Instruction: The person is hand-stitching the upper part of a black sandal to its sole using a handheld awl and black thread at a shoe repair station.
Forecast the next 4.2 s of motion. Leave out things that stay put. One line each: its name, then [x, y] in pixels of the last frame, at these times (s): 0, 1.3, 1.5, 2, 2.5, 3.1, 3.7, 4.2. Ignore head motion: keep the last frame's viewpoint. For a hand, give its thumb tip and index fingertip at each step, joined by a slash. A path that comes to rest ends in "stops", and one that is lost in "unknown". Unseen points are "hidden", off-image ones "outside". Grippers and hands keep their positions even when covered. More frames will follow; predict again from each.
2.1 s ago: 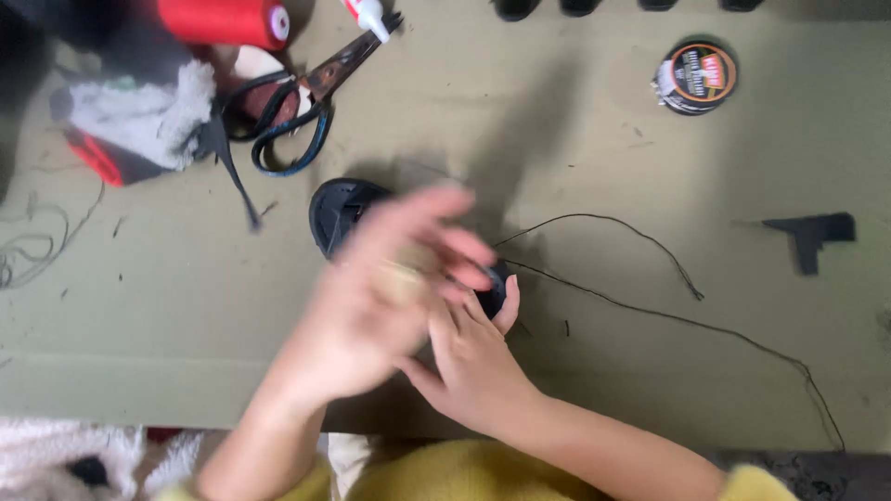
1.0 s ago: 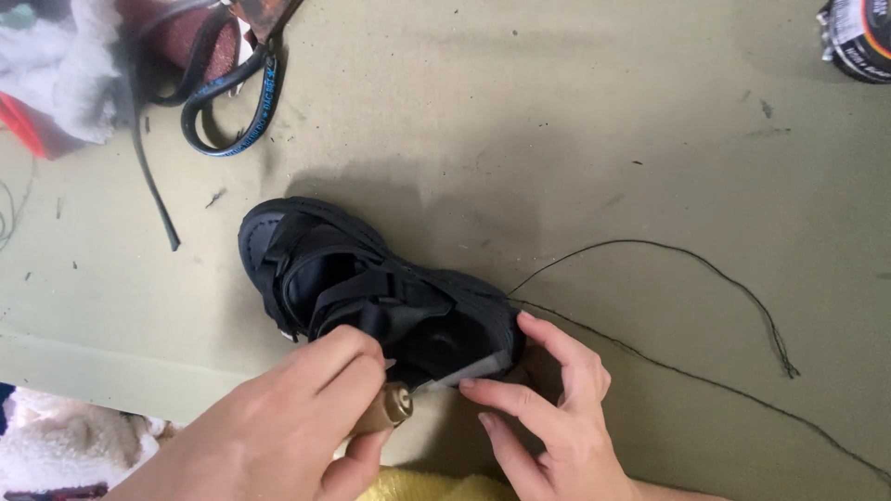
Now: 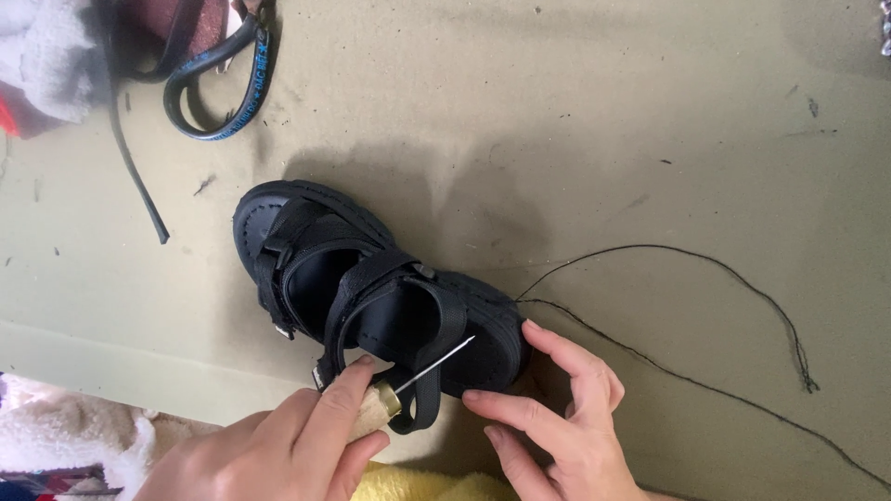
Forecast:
black sandal: [376, 295] [381, 265] [389, 267] [387, 271] [374, 271] [367, 272] [378, 271] [381, 267]
left hand: [373, 429]/[360, 361] [371, 436]/[340, 387] [378, 432]/[323, 415] [376, 439]/[332, 416] [394, 437]/[352, 398] [398, 435]/[357, 402] stops
right hand: [498, 418]/[473, 402] outside/[457, 487] outside/[465, 486] outside/[480, 432] [507, 490]/[482, 393] [506, 487]/[478, 397] [519, 492]/[489, 430] [520, 489]/[497, 404]

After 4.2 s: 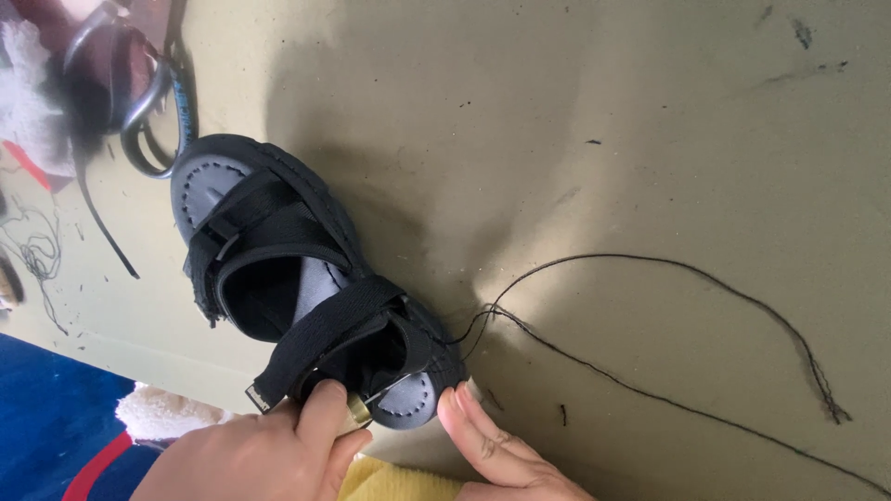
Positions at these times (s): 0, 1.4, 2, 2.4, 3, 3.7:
black sandal: [317, 283] [333, 283] [336, 292] [335, 284] [332, 283] [337, 298]
awl with wooden handle: [356, 409] [356, 395] [354, 401] [365, 395] [373, 391] [377, 390]
left hand: [356, 442]/[322, 407] [355, 423]/[327, 407] [327, 438]/[303, 417] [344, 436]/[319, 413] [356, 435]/[325, 417] [362, 427]/[331, 418]
right hand: outside/[441, 417] outside/[435, 450] outside outside outside outside

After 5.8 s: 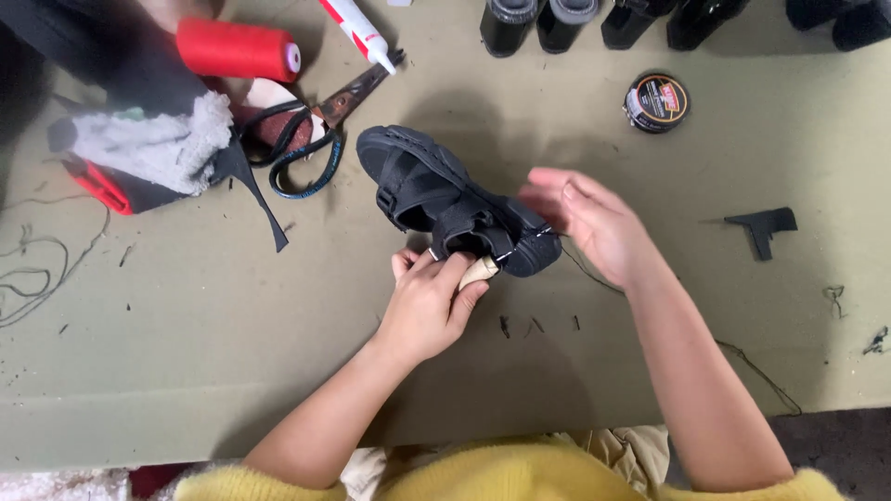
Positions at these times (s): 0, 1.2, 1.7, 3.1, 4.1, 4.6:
black sandal: [454, 202] [452, 203] [454, 201] [470, 213] [495, 236] [487, 230]
awl with wooden handle: [483, 269] [479, 270] [480, 268] [492, 279] [523, 290] [518, 290]
black stitching thread: [601, 281] [611, 223] [607, 210] [642, 268] stops
left hand: [481, 283]/[470, 273] [479, 283]/[467, 275] [479, 282]/[467, 271] [486, 302]/[486, 278] [518, 309]/[491, 306] [514, 310]/[489, 308]
right hand: [565, 193]/[536, 178] [489, 152]/[518, 175] [544, 43]/[519, 70] [564, 267]/[592, 252] [567, 338]/[568, 290] [573, 342]/[566, 287]

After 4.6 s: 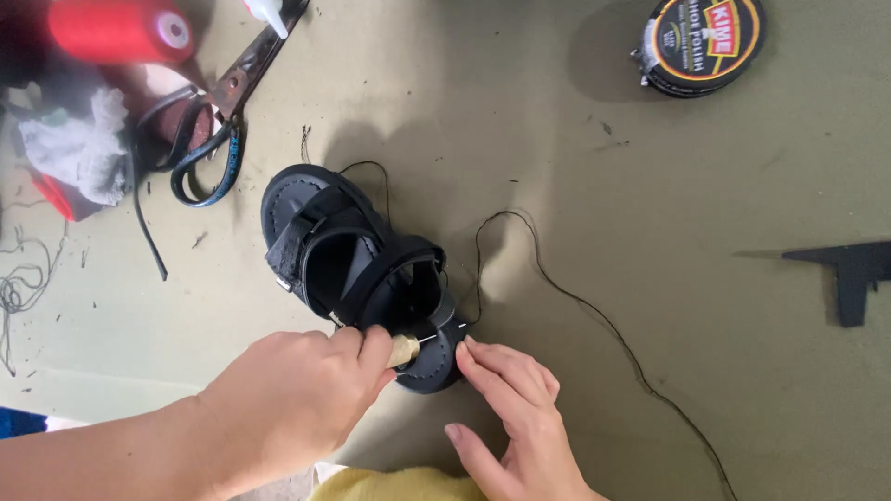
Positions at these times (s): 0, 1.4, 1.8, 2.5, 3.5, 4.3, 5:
black sandal: [362, 274] [337, 316] [309, 325] [318, 279] [327, 269] [315, 271] [306, 272]
awl with wooden handle: [404, 348] [345, 396] [329, 401] [338, 359] [350, 349] [341, 353] [332, 350]
black stitching thread: [578, 298] [578, 298] [586, 344] [574, 296] [586, 205] [505, 267] [507, 287]
left hand: [388, 377]/[354, 375] [326, 420]/[334, 394] [324, 411]/[310, 399] [332, 373]/[323, 354] [346, 364]/[329, 347] [331, 374]/[332, 348] [335, 379]/[332, 351]
right hand: [453, 429]/[458, 356] [483, 447]/[458, 403] [335, 379]/[337, 347] [490, 350]/[488, 349] [649, 204]/[602, 198] [433, 327]/[430, 307] [431, 363]/[448, 347]

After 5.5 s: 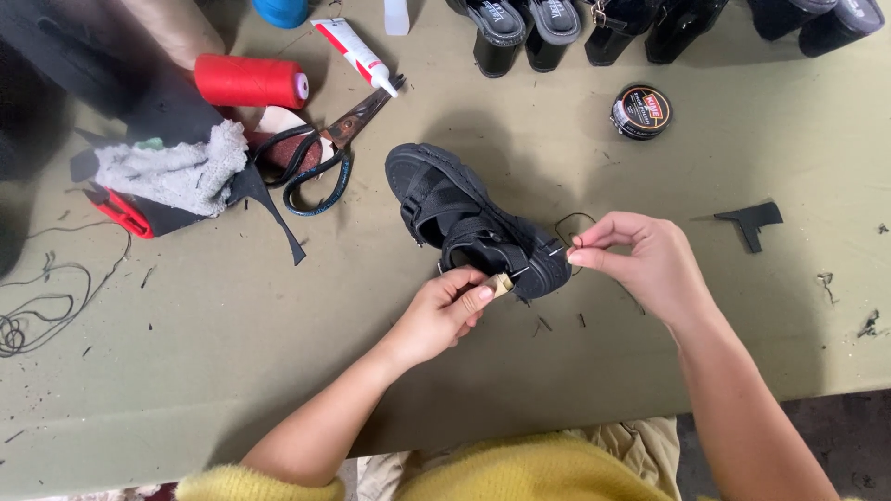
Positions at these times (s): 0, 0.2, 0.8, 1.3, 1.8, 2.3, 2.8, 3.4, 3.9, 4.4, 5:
black sandal: [473, 223] [474, 222] [473, 221] [470, 219] [482, 209] [490, 206] [484, 208] [475, 217] [477, 208] [448, 219] [449, 236]
awl with wooden handle: [497, 285] [496, 285] [496, 284] [497, 281] [520, 267] [530, 257] [531, 261] [515, 278] [527, 262] [527, 250] [525, 265]
black stitching thread: [574, 231] [572, 231] [573, 225] [579, 222] [578, 219] [623, 274] stops
left hand: [489, 287]/[493, 294] [489, 287]/[493, 294] [488, 287]/[493, 292] [488, 283]/[494, 285] [511, 263]/[513, 268] [520, 255]/[519, 262] [530, 299]/[503, 282] [510, 291]/[514, 302] [524, 272]/[527, 289] [528, 263]/[533, 282] [539, 290]/[513, 296]
right hand: [573, 257]/[578, 249] [571, 260]/[571, 254] [576, 257]/[577, 265] [575, 258]/[571, 258] [591, 236]/[574, 230] [556, 228]/[578, 216] [548, 252]/[575, 223] [543, 251]/[566, 225] [568, 227]/[571, 213] [564, 172]/[553, 204] [562, 174]/[555, 212]

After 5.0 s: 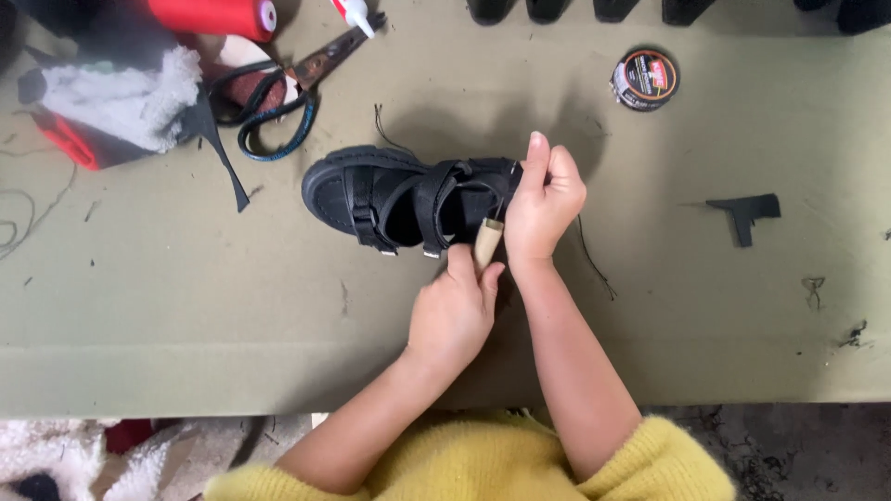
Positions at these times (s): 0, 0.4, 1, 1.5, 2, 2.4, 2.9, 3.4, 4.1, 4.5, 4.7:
awl with wooden handle: [489, 238] [493, 259] [491, 242] [493, 248] [488, 253] [485, 255] [486, 261] [484, 264] [464, 283] [456, 303] [460, 306]
left hand: [498, 267]/[473, 270] [487, 234]/[511, 261] [503, 262]/[484, 270] [487, 256]/[503, 277] [490, 265]/[500, 279] [492, 272]/[483, 282] [483, 270]/[498, 290] [476, 271]/[496, 293] [470, 297]/[472, 314] [461, 320]/[454, 343] [463, 322]/[450, 349]
right hand: [538, 141]/[528, 183] [547, 147]/[534, 188] [545, 142]/[530, 181] [545, 141]/[528, 178] [546, 142]/[527, 181] [548, 145]/[526, 179] [548, 145]/[522, 175] [551, 148]/[523, 176] [547, 153]/[517, 179] [550, 156]/[523, 183] [542, 160]/[520, 173]

